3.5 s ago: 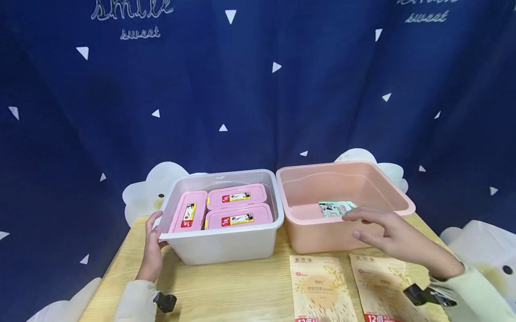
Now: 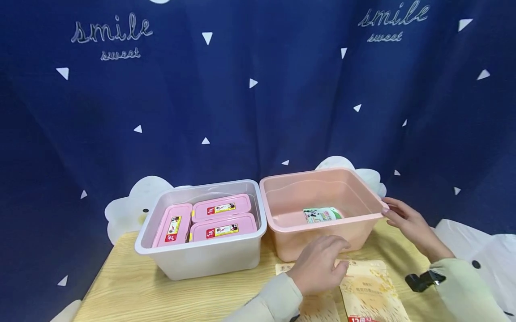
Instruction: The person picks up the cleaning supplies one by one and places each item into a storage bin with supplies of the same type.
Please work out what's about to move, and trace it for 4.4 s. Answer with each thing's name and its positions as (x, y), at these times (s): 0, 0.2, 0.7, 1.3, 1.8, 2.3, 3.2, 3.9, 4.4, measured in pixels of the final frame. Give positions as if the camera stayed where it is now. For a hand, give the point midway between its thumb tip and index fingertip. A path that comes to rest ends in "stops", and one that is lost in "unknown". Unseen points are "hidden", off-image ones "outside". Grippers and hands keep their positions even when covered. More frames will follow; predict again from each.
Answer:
yellow cleaner pouch with red stripe: (369, 292) (369, 292) (369, 292) (372, 292) (372, 291) (366, 291) (353, 287) (356, 288) (346, 275)
left hand: (349, 253) (342, 261) (337, 263) (349, 272) (343, 272) (340, 274) (331, 269) (334, 269) (326, 254)

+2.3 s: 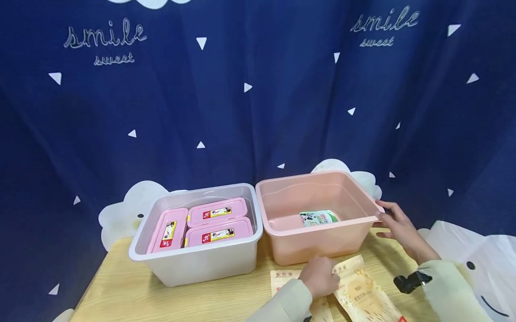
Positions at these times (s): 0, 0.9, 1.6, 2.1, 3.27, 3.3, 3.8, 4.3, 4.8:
yellow cleaner pouch with red stripe: (363, 293) (349, 290) (352, 292) (342, 279) (326, 224) (327, 221) (308, 198) (297, 192) (305, 198)
left hand: (336, 276) (327, 272) (330, 272) (322, 257) (303, 197) (302, 195) (296, 169) (295, 157) (305, 168)

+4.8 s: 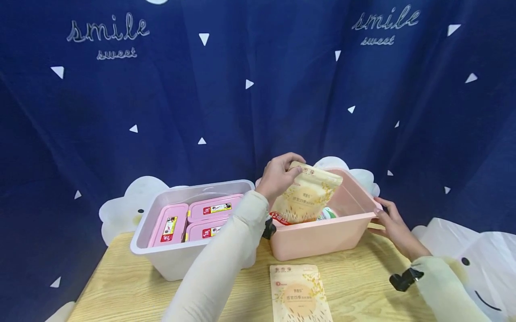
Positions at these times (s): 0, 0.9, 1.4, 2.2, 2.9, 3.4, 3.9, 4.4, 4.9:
yellow cleaner pouch with red stripe: (306, 194) (302, 200) (288, 216) stops
left hand: (306, 165) (302, 177) (291, 184) (313, 253) (289, 261) (279, 268) stops

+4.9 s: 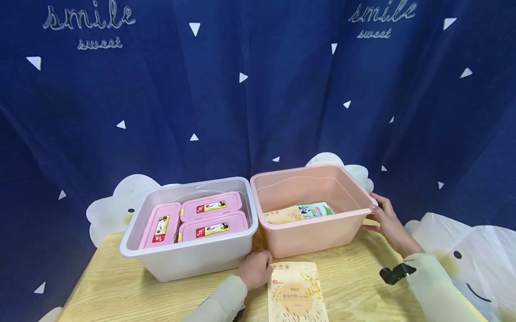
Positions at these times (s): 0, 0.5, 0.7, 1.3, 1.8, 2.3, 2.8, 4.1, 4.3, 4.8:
yellow cleaner pouch with red stripe: (296, 294) (297, 294) (297, 295) (297, 293) (298, 295) (304, 307) (302, 304) (292, 273) (287, 268) (288, 242)
left hand: (272, 268) (279, 265) (279, 265) (281, 263) (283, 261) (286, 277) (286, 274) (290, 246) (286, 241) (287, 212)

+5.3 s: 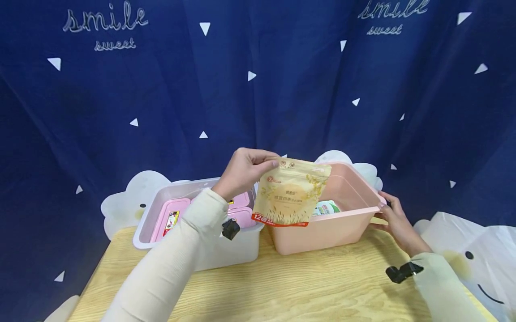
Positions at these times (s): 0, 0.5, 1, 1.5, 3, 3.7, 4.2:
yellow cleaner pouch with red stripe: (289, 192) (291, 180) (304, 186) (316, 195) (324, 205) (310, 210) (310, 210)
left hand: (283, 164) (284, 149) (301, 159) (311, 169) (315, 198) (311, 190) (300, 208)

